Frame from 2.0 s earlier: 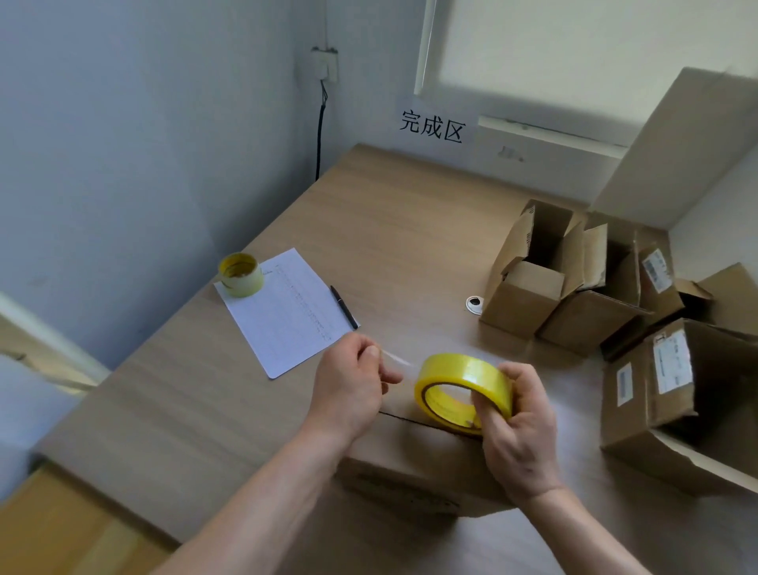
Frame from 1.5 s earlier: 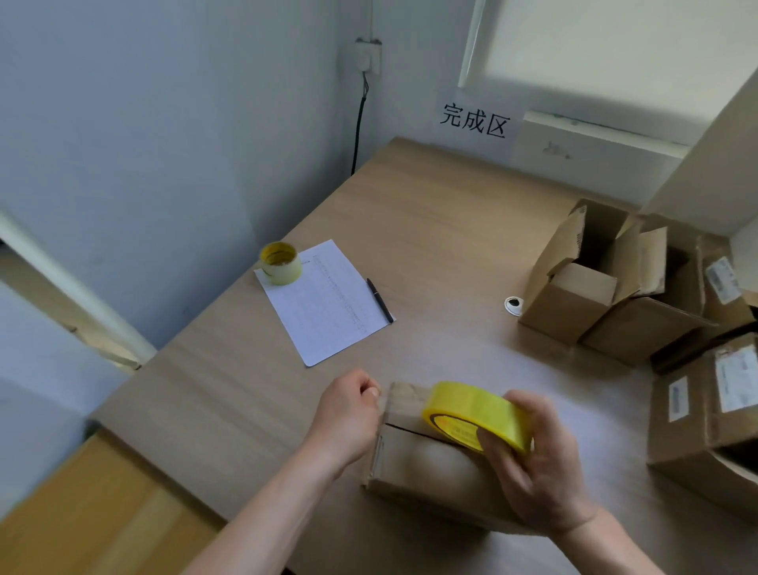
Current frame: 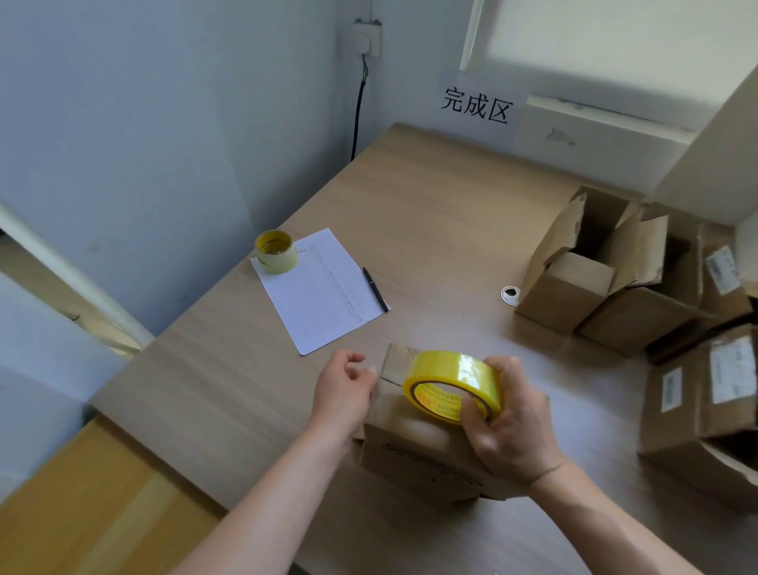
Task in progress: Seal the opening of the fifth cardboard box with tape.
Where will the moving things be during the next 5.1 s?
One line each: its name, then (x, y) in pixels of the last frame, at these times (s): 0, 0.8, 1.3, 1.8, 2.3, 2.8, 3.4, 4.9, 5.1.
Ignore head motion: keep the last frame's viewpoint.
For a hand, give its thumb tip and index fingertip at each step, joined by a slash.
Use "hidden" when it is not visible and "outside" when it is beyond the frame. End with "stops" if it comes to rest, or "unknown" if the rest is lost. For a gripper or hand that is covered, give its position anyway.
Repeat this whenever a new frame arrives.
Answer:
yellow tape roll: (451, 387) (417, 366) (470, 384) (587, 457) (580, 475) (540, 524) (487, 496) (469, 508) (464, 506)
small cardboard box with taped seam: (432, 436) (445, 434) (447, 431) (467, 431) (478, 436) (493, 382) (484, 373) stops
green utility knife: hidden outside outside outside outside outside outside (539, 492) (531, 485)
left hand: (368, 365)/(370, 354) (382, 366)/(384, 358) (394, 364)/(400, 344) (404, 364)/(412, 344) (427, 361)/(420, 333) (508, 462)/(558, 416) (496, 475)/(465, 442) (477, 451)/(478, 463) (474, 450)/(469, 466)
right hand: (464, 399)/(481, 367) (424, 374)/(445, 369) (474, 391)/(492, 387) (565, 443)/(584, 445) (556, 456)/(571, 379) (542, 427)/(558, 429) (514, 421)/(517, 369) (531, 491)/(528, 467) (527, 489)/(524, 464)

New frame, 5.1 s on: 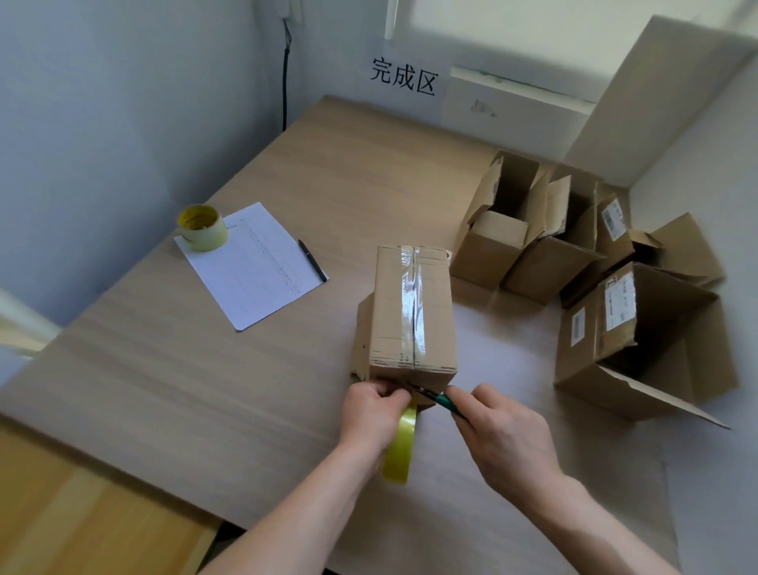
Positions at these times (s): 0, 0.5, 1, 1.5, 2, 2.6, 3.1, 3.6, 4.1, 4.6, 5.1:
yellow tape roll: (400, 443) (399, 449) (391, 458) (399, 468) (446, 454) (492, 382) (453, 438) (449, 452) (490, 378) (480, 353) (469, 353)
green utility knife: (448, 403) (434, 395) (440, 403) (497, 511) stops
left hand: (407, 392)/(404, 408) (403, 392)/(404, 403) (402, 405)/(395, 417) (411, 423)/(416, 433) (445, 418)/(445, 387) (417, 375)/(425, 322) (439, 414)/(441, 414) (430, 413)/(424, 424) (374, 357)/(374, 373) (367, 347)/(366, 360) (432, 352)/(430, 300)
right hand: (455, 418)/(451, 396) (464, 412)/(454, 403) (468, 406)/(454, 400) (464, 441)/(475, 409) (448, 419)/(443, 415) (498, 346)/(491, 350) (443, 417)/(435, 431) (440, 428)/(412, 428) (468, 383)/(466, 347) (445, 365)/(448, 335) (445, 364)/(450, 347)

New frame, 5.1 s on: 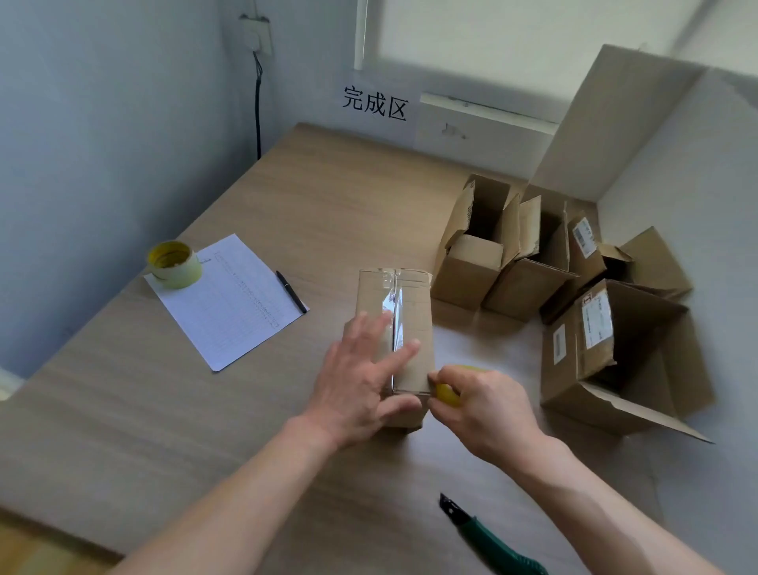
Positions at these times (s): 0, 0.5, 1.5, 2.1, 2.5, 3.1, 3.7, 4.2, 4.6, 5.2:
yellow tape roll: (454, 388) (457, 414) (486, 370) (475, 378) (487, 376) (488, 370) (480, 372) (452, 383) (508, 332) (456, 328)
small cardboard box with taped seam: (394, 344) (403, 353) (406, 353) (400, 352) (400, 353) (400, 353) (400, 353) (391, 346) (387, 346) (374, 373)
green utility knife: (493, 545) (493, 545) (493, 545) (493, 545) (490, 529) (465, 453) (516, 510) stops
left hand: (415, 389)/(411, 334) (410, 414)/(415, 376) (440, 399)/(444, 382) (453, 387)/(464, 384) (464, 385)/(470, 370) (468, 382)/(472, 366) (467, 382)/(469, 369) (452, 418)/(439, 372) (438, 403)/(441, 370) (337, 469)/(408, 449)
right hand: (430, 401)/(434, 382) (435, 416)/(448, 403) (461, 394)/(479, 392) (466, 393)/(476, 377) (488, 570)/(499, 539) (458, 465)/(455, 446) (472, 400)/(488, 359) (451, 391)/(448, 390) (482, 347)/(484, 351) (449, 338)/(449, 337)

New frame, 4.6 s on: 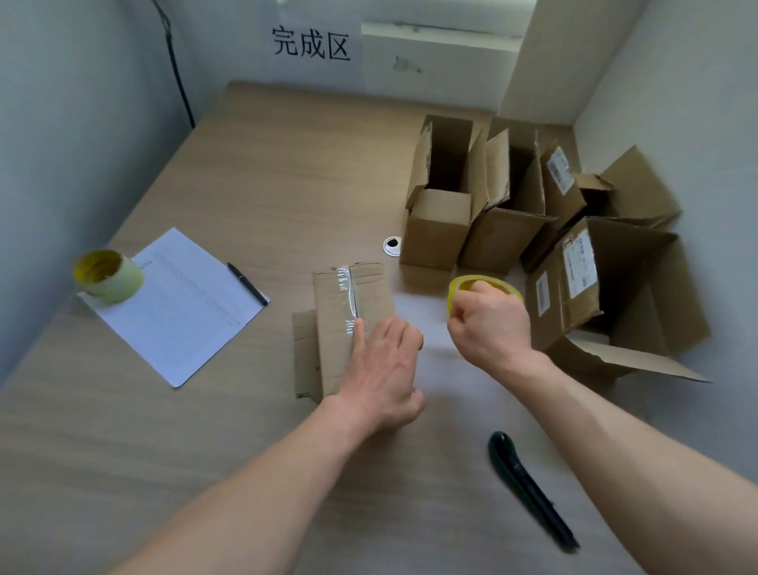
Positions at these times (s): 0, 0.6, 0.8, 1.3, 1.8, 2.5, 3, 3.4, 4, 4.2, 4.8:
yellow tape roll: (483, 296) (424, 303) (411, 316) (433, 364) (442, 330) (447, 425) (412, 484) (428, 364) (418, 345) (437, 341) (429, 342)
small cardboard box with taped seam: (353, 332) (341, 366) (336, 364) (358, 355) (359, 348) (351, 328) (351, 328) (351, 328) (351, 328) (355, 328) (369, 317)
left hand: (415, 387)/(414, 350) (313, 478)/(385, 446) (315, 457)/(371, 412) (307, 334)/(330, 310) (421, 408)/(382, 324) (446, 429)/(444, 396) (363, 419)/(362, 433) (304, 390)/(306, 405) (302, 370)/(302, 379) (319, 360)/(317, 354) (376, 365)/(368, 323)
right hand: (456, 316)/(459, 321) (418, 314)/(417, 314) (401, 329)/(407, 329) (414, 367)/(422, 373) (423, 342)/(440, 342) (439, 415)/(425, 419) (414, 487)/(388, 407) (404, 375)/(387, 344) (390, 355)/(371, 324) (402, 357)/(385, 325) (406, 363)/(396, 332)

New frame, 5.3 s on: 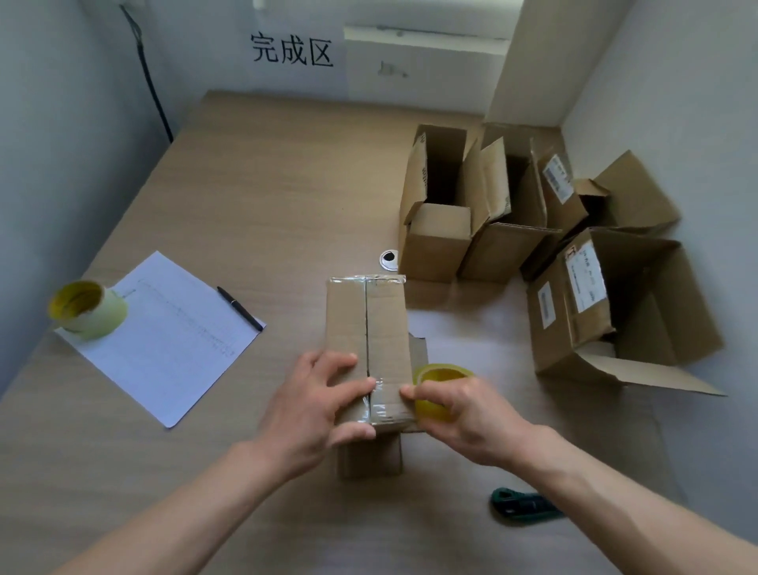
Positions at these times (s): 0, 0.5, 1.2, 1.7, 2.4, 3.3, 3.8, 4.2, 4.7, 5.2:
yellow tape roll: (443, 390) (449, 426) (463, 363) (466, 363) (464, 364) (466, 363) (463, 364) (456, 369) (420, 389) (453, 354)
small cardboard box with taped seam: (371, 362) (370, 370) (370, 376) (370, 376) (370, 376) (370, 376) (370, 376) (370, 376) (366, 369) (337, 359)
green utility knife: (528, 506) (528, 506) (528, 506) (510, 473) (505, 487) (468, 456) (503, 463) (528, 495) stops
left hand: (375, 425)/(368, 381) (407, 446)/(432, 345) (430, 382)/(434, 361) (437, 386)/(434, 366) (439, 384)/(435, 362) (437, 387)/(436, 366) (436, 386)/(433, 365) (435, 384)/(434, 364) (432, 416)/(414, 379) (392, 380)/(343, 315)
right hand: (415, 419)/(400, 386) (449, 448)/(439, 430) (514, 471)/(511, 416) (523, 498)/(518, 508) (518, 501)/(492, 464) (463, 467)/(458, 457) (503, 479)/(511, 456) (428, 393)/(425, 351) (428, 396)/(421, 405) (453, 372)/(449, 372)

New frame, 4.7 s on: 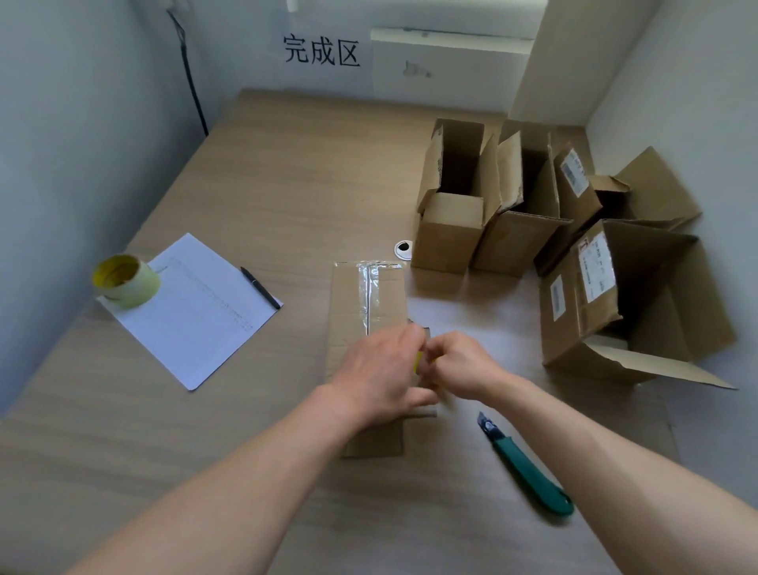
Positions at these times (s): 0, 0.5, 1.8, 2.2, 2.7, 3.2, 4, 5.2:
yellow tape roll: (422, 362) (455, 332) (484, 512) (454, 513) (454, 513) (454, 513) hidden hidden
small cardboard box with taped seam: (372, 344) (346, 334) (365, 345) (364, 385) (369, 391) (373, 390) (369, 328) (375, 193)
left hand: (433, 389)/(416, 353) (397, 356)/(353, 291) (397, 383)/(394, 322) (409, 433)/(392, 364) (364, 362)/(335, 315) (351, 343)/(333, 324) (302, 380)/(316, 332) (331, 201)/(338, 190)
right hand: (430, 373)/(423, 380) (457, 352)/(452, 352) (466, 547)/(462, 481) (434, 461)/(447, 447) (382, 316)/(398, 288) (389, 312)/(414, 286) (414, 334)/(392, 324) (392, 214)/(416, 195)

